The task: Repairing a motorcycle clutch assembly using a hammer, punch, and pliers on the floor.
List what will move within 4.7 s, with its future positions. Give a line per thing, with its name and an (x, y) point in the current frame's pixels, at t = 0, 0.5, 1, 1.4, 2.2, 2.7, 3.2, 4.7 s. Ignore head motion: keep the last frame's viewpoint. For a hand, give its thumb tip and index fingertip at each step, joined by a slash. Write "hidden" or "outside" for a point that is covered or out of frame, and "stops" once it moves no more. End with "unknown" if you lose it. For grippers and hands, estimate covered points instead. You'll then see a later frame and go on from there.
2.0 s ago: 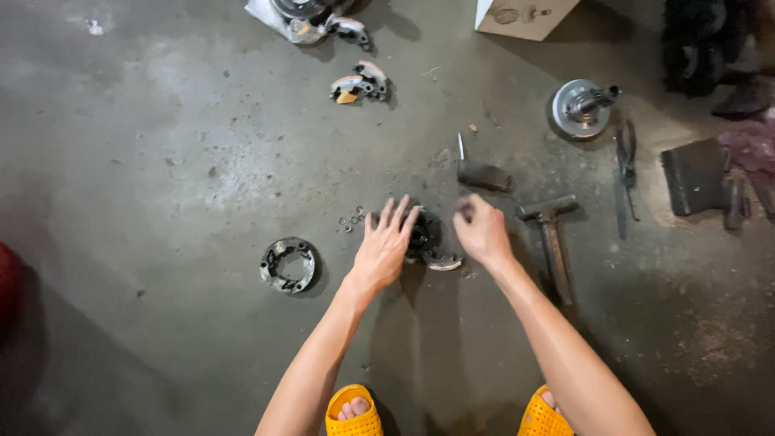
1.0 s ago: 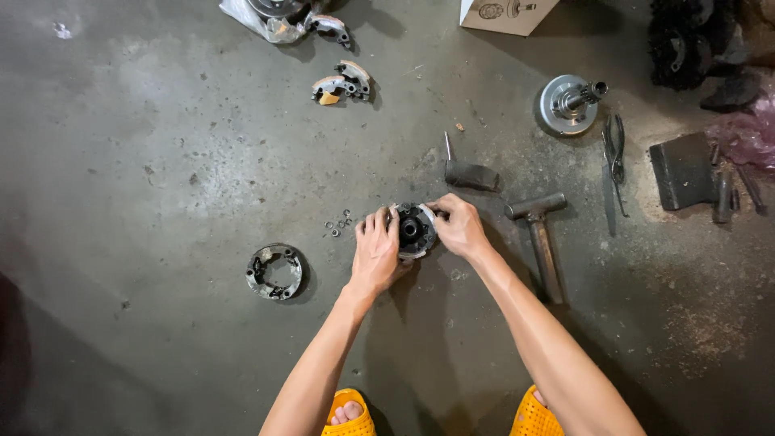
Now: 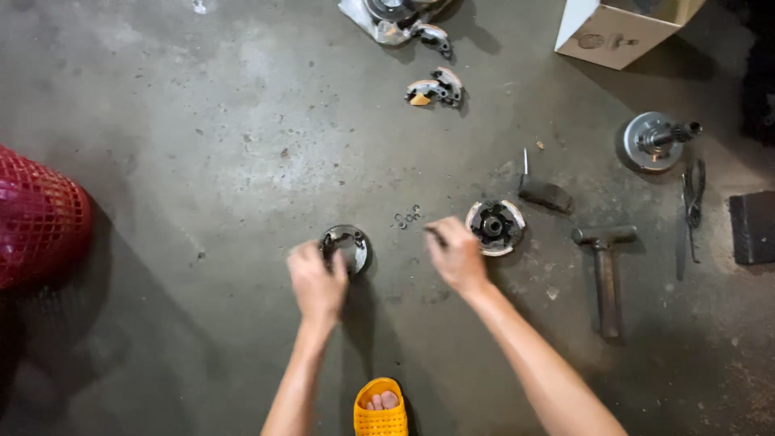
dark worn clutch shoe: (362, 251) (395, 258) (423, 244) (433, 245) (432, 227) (408, 232) (440, 233) (424, 219)
worn grey clutch shoe: (337, 235) (368, 260) (402, 244) (420, 240) (383, 236) (384, 227) (362, 254) (389, 217)
worn grey clutch shoe: hidden hidden hidden (429, 270) (407, 247) (396, 243) hidden (397, 238)
left hand: (341, 256)/(321, 246) (374, 271)/(377, 255) (395, 250)/(398, 237) (420, 246)/(428, 232) (390, 230)/(388, 232) (389, 232)/(384, 224) (357, 251)/(355, 223) (389, 215)/(390, 212)
right hand: (429, 235)/(424, 231) (394, 277)/(396, 259) (419, 250)/(419, 238) (435, 247)/(427, 237) (447, 222)/(448, 212) (408, 247)/(416, 247) (375, 245)/(378, 243) (425, 220)/(424, 212)

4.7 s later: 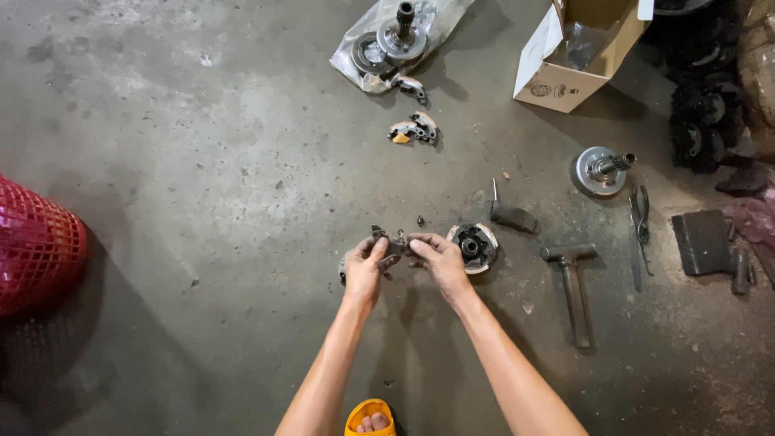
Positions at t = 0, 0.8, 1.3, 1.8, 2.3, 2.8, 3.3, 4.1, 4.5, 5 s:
dark worn clutch shoe: (412, 246) (424, 256) (424, 256) (424, 256) (424, 256) (424, 256) (424, 256) (399, 240) (385, 231) (384, 238)
worn grey clutch shoe: (380, 241) (378, 242) (362, 251) (353, 266) (395, 233) (342, 209) stops
worn grey clutch shoe: (387, 260) (399, 261) (384, 268) (380, 278) (429, 244) (349, 246) (360, 241) (341, 235) stops
thin metal pick rod: (641, 247) (641, 247) hidden hidden hidden (632, 231) (407, 230) (455, 227) (448, 231) (445, 242)
left hand: (380, 240)/(380, 238) (388, 254)/(375, 243) (373, 257)/(361, 252) (349, 277)/(351, 260) (399, 243)/(394, 227) (344, 237)/(334, 221) (363, 244)/(362, 234) (421, 257)/(424, 245) (390, 236)/(389, 227) (393, 240)/(391, 228)
right hand: (413, 244)/(413, 237) (402, 256)/(398, 252) (408, 251)/(408, 249) (659, 221)/(663, 212) (677, 277)/(691, 280) (622, 227)/(639, 211) (420, 234)/(398, 226) (451, 233)/(447, 226) (437, 236)/(429, 226) (415, 244)/(413, 244)

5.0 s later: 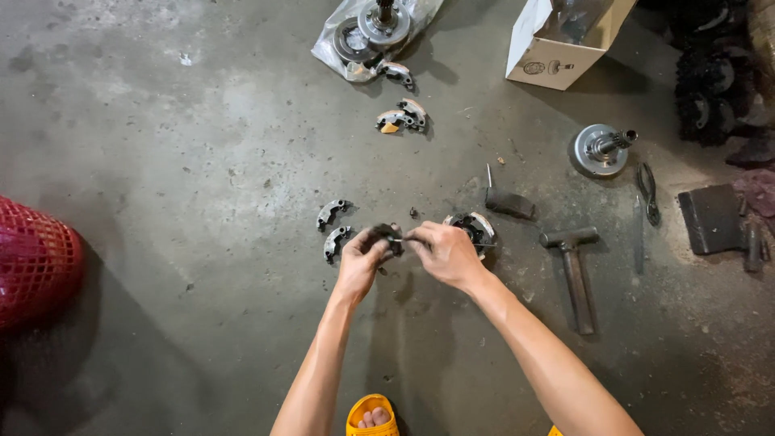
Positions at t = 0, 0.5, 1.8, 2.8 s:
dark worn clutch shoe: (384, 235) (352, 238) (323, 242) (329, 215)
worn grey clutch shoe: (335, 241) (335, 241) (335, 241) (319, 206)
thin metal pick rod: (442, 242) (464, 244) hidden hidden
left hand: (390, 239)/(389, 226) (367, 235)/(361, 232) (327, 249)/(319, 239) (331, 222)/(313, 206)
right hand: (412, 243)/(411, 243) (422, 240)/(425, 245) (421, 255)/(426, 252) (384, 233)/(383, 216)

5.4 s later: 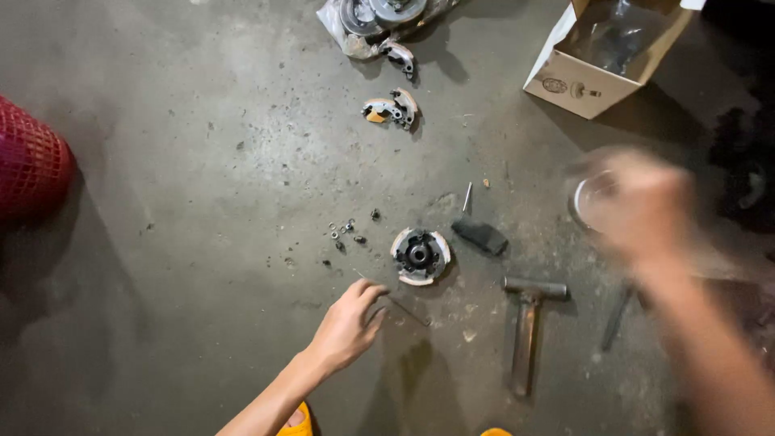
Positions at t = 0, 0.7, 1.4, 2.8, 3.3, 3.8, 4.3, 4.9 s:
thin metal pick rod: (394, 299) (417, 326) stops
left hand: (380, 316)/(385, 291) (316, 288)/(319, 273) (325, 233)/(325, 223) (388, 258)/(390, 255) (340, 283)/(339, 269) (421, 292)/(411, 235) (423, 302)/(407, 246) (422, 297)/(398, 254)
right hand: (588, 184)/(599, 163) (400, 274)/(403, 223) (343, 236)/(346, 229) (408, 216)/(411, 210) (358, 232)/(363, 228) (435, 264)/(451, 254) (454, 264)/(471, 261) (443, 271)/(450, 240)

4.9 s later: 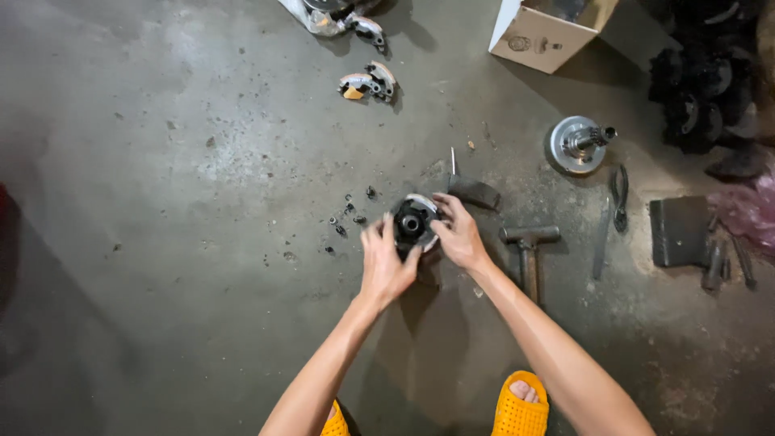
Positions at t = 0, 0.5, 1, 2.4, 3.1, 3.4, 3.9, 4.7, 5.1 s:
left hand: (420, 251)/(390, 216) (413, 264)/(401, 209) (388, 253)/(365, 219) (414, 259)/(399, 208) (416, 263)/(391, 212) (411, 266)/(392, 213) (424, 257)/(386, 228) (419, 249)/(391, 203) (411, 259)/(394, 208)
right hand: (436, 223)/(436, 193) (429, 223)/(447, 214) (445, 221)/(458, 211) (424, 218)/(426, 219) (450, 219)/(445, 197) (436, 218)/(431, 213) (445, 217)/(439, 192) (439, 207)/(454, 204) (501, 230)/(502, 225)

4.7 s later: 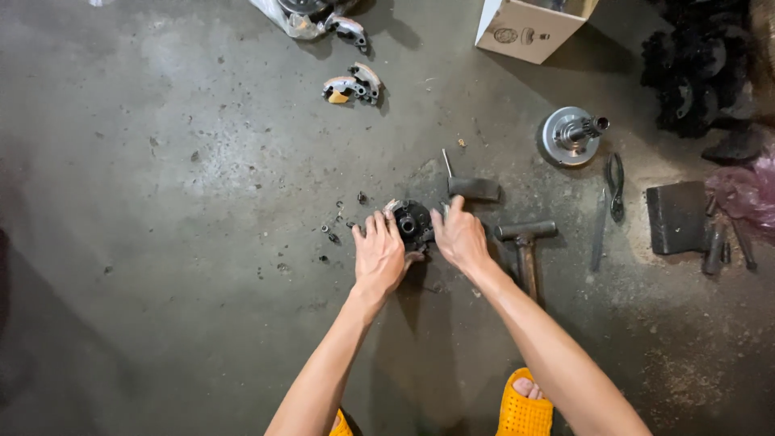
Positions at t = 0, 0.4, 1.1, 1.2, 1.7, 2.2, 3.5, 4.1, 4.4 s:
round clutch hub with pale shoes: (409, 226) (414, 229) (381, 241) (383, 242) (371, 250) (387, 244) stops
black greasy clutch shoe set: hidden hidden (698, 89) (696, 101) (711, 106) (703, 98) (685, 111) (718, 120) (700, 92)
left hand: (418, 257)/(388, 212) (410, 267)/(391, 217) (368, 260)/(364, 227) (363, 249)/(365, 226) (351, 241)/(349, 237) (365, 251)/(367, 229) (363, 257)/(365, 230) (359, 254)/(365, 229) (373, 262)/(368, 231)
right hand: (437, 215)/(452, 209) (500, 236)/(501, 231) (687, 104)/(700, 104) (699, 110)/(703, 108) (714, 112)/(724, 104) (702, 111)/(710, 107) (680, 117)/(696, 99) (712, 123)/(730, 104) (698, 102)/(702, 92)

